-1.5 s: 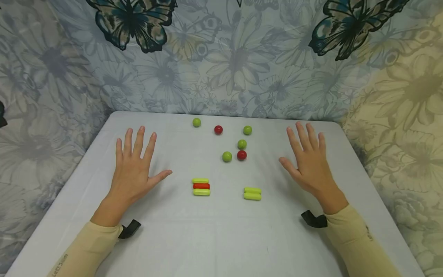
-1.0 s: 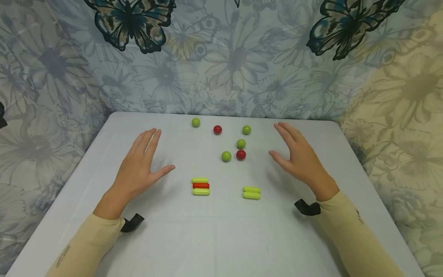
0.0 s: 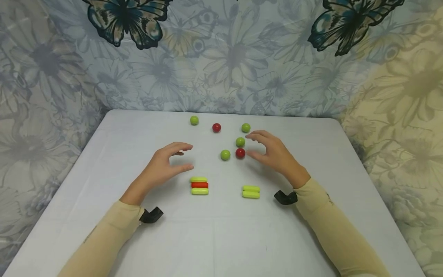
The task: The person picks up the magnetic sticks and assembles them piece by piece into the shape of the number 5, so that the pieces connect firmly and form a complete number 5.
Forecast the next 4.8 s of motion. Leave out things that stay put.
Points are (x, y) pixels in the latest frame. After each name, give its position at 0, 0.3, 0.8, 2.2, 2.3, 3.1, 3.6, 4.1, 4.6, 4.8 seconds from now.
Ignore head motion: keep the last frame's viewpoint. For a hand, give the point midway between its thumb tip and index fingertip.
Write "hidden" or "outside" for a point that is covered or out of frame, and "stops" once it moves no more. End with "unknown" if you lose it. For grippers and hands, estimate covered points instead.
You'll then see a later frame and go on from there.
red magnetic ball: (240, 153) (240, 153) (240, 153) (239, 155) (238, 157) (235, 165) stops
left hand: (198, 158) (202, 168) (203, 174) (204, 178) (204, 178) (203, 178) (205, 177) (206, 174) stops
right hand: (253, 146) (250, 152) (247, 156) (245, 157) (244, 159) (241, 166) stops

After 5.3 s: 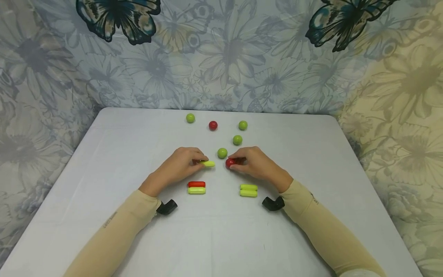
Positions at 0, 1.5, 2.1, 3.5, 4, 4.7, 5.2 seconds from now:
yellow-green magnetic stick: (208, 163) (217, 164) (217, 164) (215, 165) (216, 165) (215, 164) (217, 161)
green magnetic ball: (222, 153) (222, 153) (222, 153) (222, 153) (223, 153) (214, 145) (207, 149)
left hand: (212, 165) (221, 163) (221, 163) (228, 154) (231, 153) (221, 145) (213, 149)

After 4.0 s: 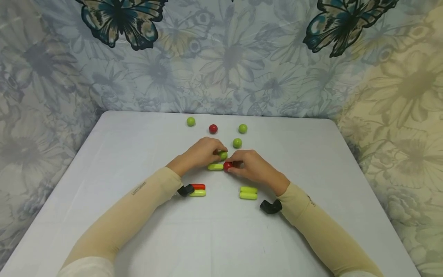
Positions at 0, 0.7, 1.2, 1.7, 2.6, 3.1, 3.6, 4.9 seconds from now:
red magnetic ball: (228, 166) (228, 166) (229, 164) (229, 163) (230, 163) (230, 163) (230, 162) (232, 158)
yellow-green magnetic stick: (216, 167) (215, 166) (217, 164) (217, 164) (218, 164) (217, 164) (219, 163) (220, 159)
green magnetic ball: (223, 155) (214, 147) (207, 151) (202, 154) (202, 163) (205, 163) (206, 164) (208, 159)
left hand: (230, 155) (221, 148) (213, 151) (208, 155) (209, 163) (212, 164) (212, 161) (214, 155)
right hand: (233, 168) (233, 167) (234, 165) (235, 165) (235, 165) (235, 165) (236, 164) (237, 159)

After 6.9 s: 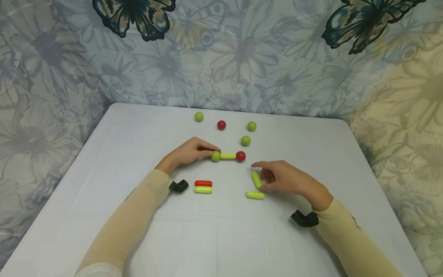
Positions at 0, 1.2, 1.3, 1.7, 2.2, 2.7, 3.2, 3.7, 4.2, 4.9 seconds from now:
yellow-green magnetic stick: (257, 180) (241, 167) (239, 166) (230, 161) (219, 165) (218, 166) (215, 167) stops
right hand: (263, 179) (249, 170) (246, 168) (238, 164) (226, 167) (225, 168) (225, 167) (220, 171) stops

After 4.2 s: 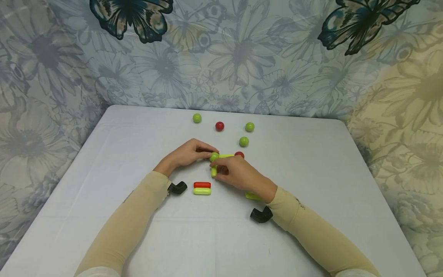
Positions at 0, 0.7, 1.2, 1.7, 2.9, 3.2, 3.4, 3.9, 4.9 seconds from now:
yellow-green magnetic stick: (214, 170) (213, 170) (213, 170) (213, 170) (214, 168) (214, 168) (213, 168) (214, 166) (215, 161)
right hand: (219, 174) (218, 175) (219, 175) (219, 176) (252, 139) stops

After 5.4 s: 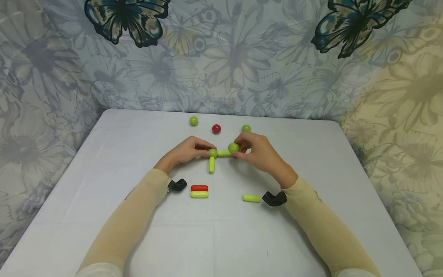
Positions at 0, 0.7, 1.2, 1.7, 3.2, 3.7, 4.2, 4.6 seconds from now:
green magnetic ball: (234, 148) (215, 169) (216, 180) (211, 177) stops
right hand: (240, 151) (222, 172) (221, 183) (216, 179) (218, 178) (218, 178) (218, 177) (228, 166)

